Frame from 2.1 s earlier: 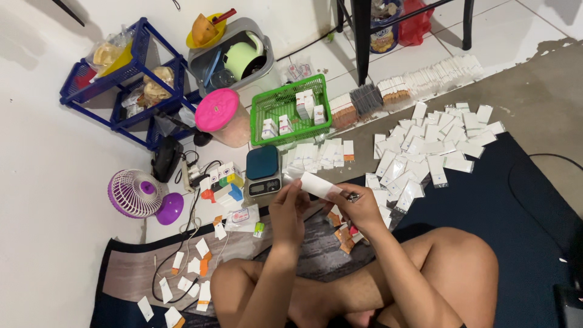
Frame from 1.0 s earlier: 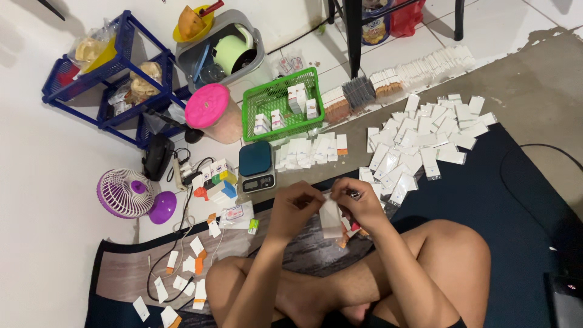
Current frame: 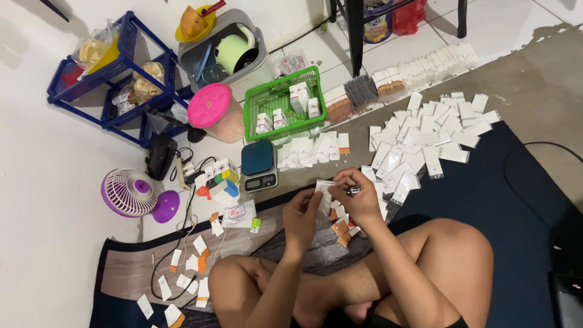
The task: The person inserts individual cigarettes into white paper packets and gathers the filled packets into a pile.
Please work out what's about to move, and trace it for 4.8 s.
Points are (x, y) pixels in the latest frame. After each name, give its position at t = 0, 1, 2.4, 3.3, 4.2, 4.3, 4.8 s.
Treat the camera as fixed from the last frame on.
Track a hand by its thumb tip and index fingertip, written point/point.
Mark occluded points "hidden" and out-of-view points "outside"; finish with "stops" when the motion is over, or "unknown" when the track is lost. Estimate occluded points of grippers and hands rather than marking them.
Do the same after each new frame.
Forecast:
metal stapler with red tip: (353, 190) (386, 197) (416, 187) (407, 185) (352, 208) stops
white packet in clear sleeve: (323, 198) (337, 202) (337, 204) hidden hidden hidden hidden
left hand: (320, 193)/(323, 192) (340, 204)/(336, 203) (339, 215)/(332, 208) (347, 146)/(345, 149) (324, 179)/(321, 178) (309, 182)/(308, 182) (299, 190)/(302, 191)
right hand: (330, 186)/(336, 179) (398, 177)/(404, 175) (443, 163)/(440, 161) (424, 160)/(418, 162) (332, 187)/(334, 181) (332, 188)/(332, 185) (330, 189)/(329, 184)

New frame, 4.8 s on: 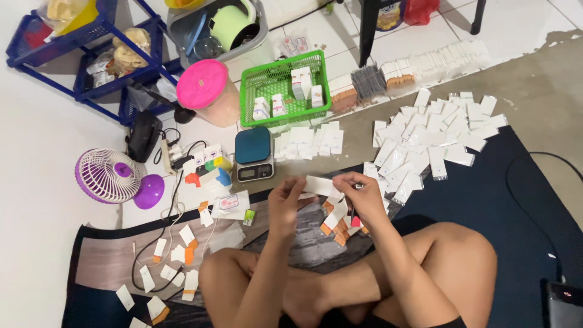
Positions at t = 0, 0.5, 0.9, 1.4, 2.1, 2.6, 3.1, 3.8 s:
white packet in clear sleeve: (322, 187) (327, 182) (322, 189) (324, 193) (325, 201) (321, 185) (318, 180) (334, 207)
left hand: (304, 181)/(305, 182) (306, 182)/(308, 187) (311, 191)/(308, 182) (312, 188)/(313, 184) (319, 199)/(320, 195) (322, 185)/(319, 196) (299, 177)/(304, 182) (331, 197)/(329, 194)
right hand: (335, 182)/(335, 176) (336, 183)/(338, 173) (336, 185)/(336, 179) (340, 187)/(334, 180) (335, 207)/(331, 200) (333, 191)/(331, 176) (329, 191)/(325, 186) (333, 194)/(330, 186)

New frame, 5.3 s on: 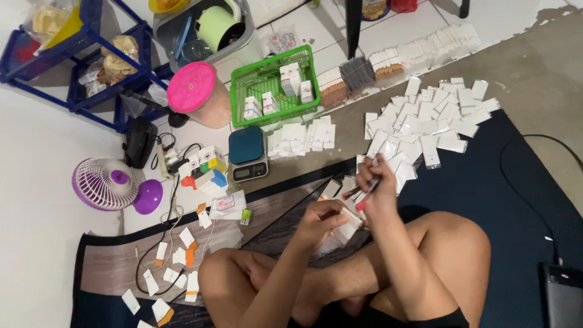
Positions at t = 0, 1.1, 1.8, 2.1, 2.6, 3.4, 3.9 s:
metal stapler with red tip: (368, 190) (373, 193) (378, 196) (412, 179) (428, 173) (429, 172) (377, 175)
white packet in clear sleeve: (347, 224) (339, 209) (352, 212) (336, 191) (331, 190) hidden hidden
left hand: (349, 221)/(343, 216) (353, 201)/(348, 200) (361, 206)/(358, 206) (340, 206)/(332, 197) (345, 203)/(332, 184) (320, 144)/(315, 133) (324, 143)/(319, 142)
right hand: (368, 168)/(377, 159) (389, 174)/(376, 185) (400, 171)/(386, 189) (441, 156)/(425, 170) (455, 153)/(440, 164) (454, 151)/(441, 161) (371, 148)/(361, 150)

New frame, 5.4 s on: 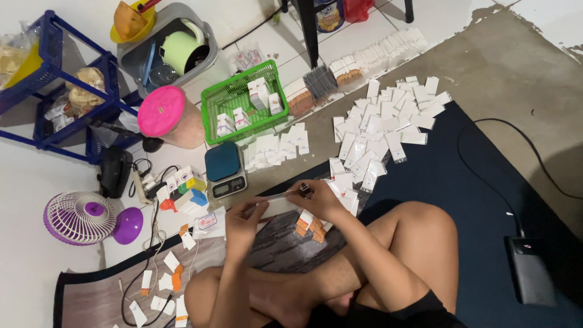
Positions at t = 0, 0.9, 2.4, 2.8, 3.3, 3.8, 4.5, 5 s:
metal stapler with red tip: (305, 190) (321, 190) (312, 187) (314, 185) (318, 187) (317, 187) (318, 185) (339, 189)
white packet in clear sleeve: (278, 204) (285, 209) (278, 184) (277, 187) (298, 215) (299, 215) (299, 209) (301, 201)
left hand: (266, 203)/(265, 199) (263, 209)/(276, 206) (259, 182)/(265, 186) (264, 180)/(264, 179) (294, 196)/(293, 191) (286, 196)/(290, 196) (298, 196)/(293, 192) (306, 203)/(300, 203)
right hand: (289, 199)/(288, 193) (304, 200)/(298, 199) (291, 192)/(290, 184) (295, 191)/(293, 175) (298, 192)/(298, 188) (296, 193)/(297, 185) (297, 191)/(298, 183) (350, 165)/(337, 178)

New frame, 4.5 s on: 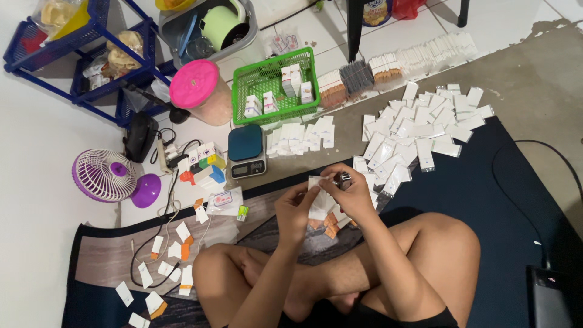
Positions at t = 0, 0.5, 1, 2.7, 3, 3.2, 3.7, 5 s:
metal stapler with red tip: (343, 179) (364, 187) (360, 195) (431, 192) (420, 188) (417, 191) (388, 226) (399, 212)
white packet in clear sleeve: (320, 200) (323, 193) (332, 206) hidden hidden (329, 192) (330, 190) (345, 181)
left hand: (321, 187)/(316, 182) (328, 195)/(322, 194) (342, 202)/(338, 200) unknown
right hand: (321, 182)/(323, 174) (380, 163)/(364, 176) (374, 173)/(365, 188) (430, 168)/(427, 186) (407, 184)/(409, 185) (410, 193)/(416, 199) (380, 224)/(390, 230) (393, 210)/(400, 212)

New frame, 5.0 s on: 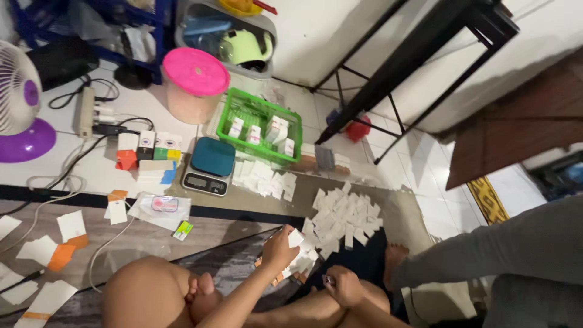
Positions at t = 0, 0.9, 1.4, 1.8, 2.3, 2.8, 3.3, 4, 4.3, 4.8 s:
metal stapler with red tip: (328, 282) (326, 276) (329, 272) (337, 264) (344, 263) (388, 249) (363, 242) (364, 241) (364, 240) (361, 237)
white packet in clear sleeve: (294, 239) (276, 236) (280, 239) (282, 231) (278, 220) (284, 219) (282, 218) (260, 226) (281, 242) (281, 242)
left hand: (296, 247)/(293, 234) (283, 259)/(282, 247) (281, 249)/(275, 234) (284, 241)/(273, 225) (287, 231)/(272, 220) (284, 217)/(280, 210) (284, 210)/(278, 207) (258, 217)/(253, 207) (287, 194)/(285, 191) (280, 182)/(278, 183)
right hand: (323, 278)/(328, 281) (321, 272)/(327, 277) (323, 269)/(330, 277) (331, 261)/(329, 269) (335, 259)/(333, 268) (400, 234)/(394, 235) (373, 231)/(368, 231) (373, 228)/(369, 229) (373, 228)/(368, 229) (369, 225)/(364, 226)

